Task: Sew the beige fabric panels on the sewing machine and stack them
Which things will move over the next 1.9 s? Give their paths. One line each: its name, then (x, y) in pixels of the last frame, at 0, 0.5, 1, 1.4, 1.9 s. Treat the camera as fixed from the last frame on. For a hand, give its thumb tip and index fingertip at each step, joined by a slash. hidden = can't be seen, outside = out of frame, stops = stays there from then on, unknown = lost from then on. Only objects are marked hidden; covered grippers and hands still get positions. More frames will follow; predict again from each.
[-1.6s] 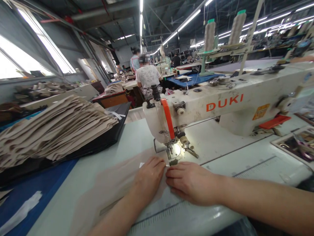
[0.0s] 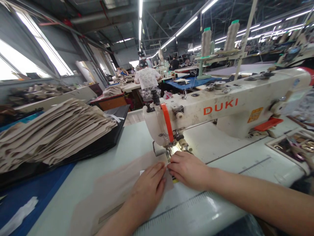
beige zippered fabric panel: (123, 193) (127, 182) (133, 182) (133, 179) (131, 178)
small white label: (142, 172) (146, 161) (148, 160) (148, 160) (148, 157)
left hand: (162, 178)/(167, 168) (166, 164)/(169, 158) (167, 165)/(170, 158) (168, 164)/(171, 157) (167, 161)/(170, 155)
right hand: (170, 173)/(170, 171) (170, 162)/(170, 160) (173, 161)/(174, 162) stops

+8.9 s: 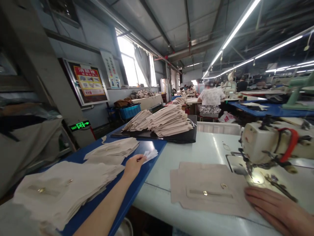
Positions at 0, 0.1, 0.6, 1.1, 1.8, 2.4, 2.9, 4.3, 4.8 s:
beige zippered fabric panel: (210, 188) (210, 188) (210, 188) (211, 175) (214, 174) (216, 172) (216, 170) (219, 167) (221, 170)
small white label: (147, 155) (146, 154) hidden hidden (247, 184) (223, 165) (223, 166) (226, 162) (228, 163)
left hand: (145, 157)/(146, 160) (145, 156)/(145, 158) (182, 157)/(183, 157) (223, 169)/(228, 172) (232, 178)/(242, 185) (240, 176)/(245, 183) (238, 177)/(246, 182) (247, 175)/(250, 173) (250, 179)/(253, 176)

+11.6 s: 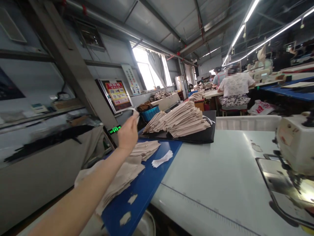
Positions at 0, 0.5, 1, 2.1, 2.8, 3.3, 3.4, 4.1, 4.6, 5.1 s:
beige zippered fabric panel: (132, 113) (235, 208) (244, 200) (243, 194) (243, 194) (247, 190) (246, 186) (248, 183) (250, 181) (245, 179)
small white label: hidden hidden hidden (165, 155) (212, 166) (294, 201) (289, 195) (253, 169) (252, 172) (250, 173)
left hand: (134, 121)/(136, 117) outside/(292, 234) (201, 176)/(206, 170) (161, 156)/(162, 157) (209, 168)/(211, 169) (282, 192)/(285, 199) (280, 191)/(284, 197) (282, 190)/(287, 198) (282, 189)/(290, 199) (282, 193)/(291, 201)

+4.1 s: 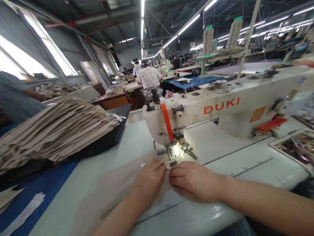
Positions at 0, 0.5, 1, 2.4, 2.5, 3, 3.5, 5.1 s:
beige zippered fabric panel: (123, 195) (125, 191) (123, 190) (131, 178) (132, 180) (133, 178) (133, 176) hidden
small white label: (143, 165) (142, 168) (142, 170) (149, 158) (149, 160) (149, 158) (149, 158) hidden
left hand: (162, 169)/(167, 172) (161, 169)/(167, 172) (161, 172)/(168, 173) (167, 162)/(171, 155) stops
right hand: (173, 189)/(172, 188) (173, 189)/(172, 188) (172, 173)/(171, 171) (173, 161)/(174, 160) (173, 161)/(174, 160) (174, 161)/(176, 161) (174, 161)/(177, 163) (172, 165)/(175, 164)

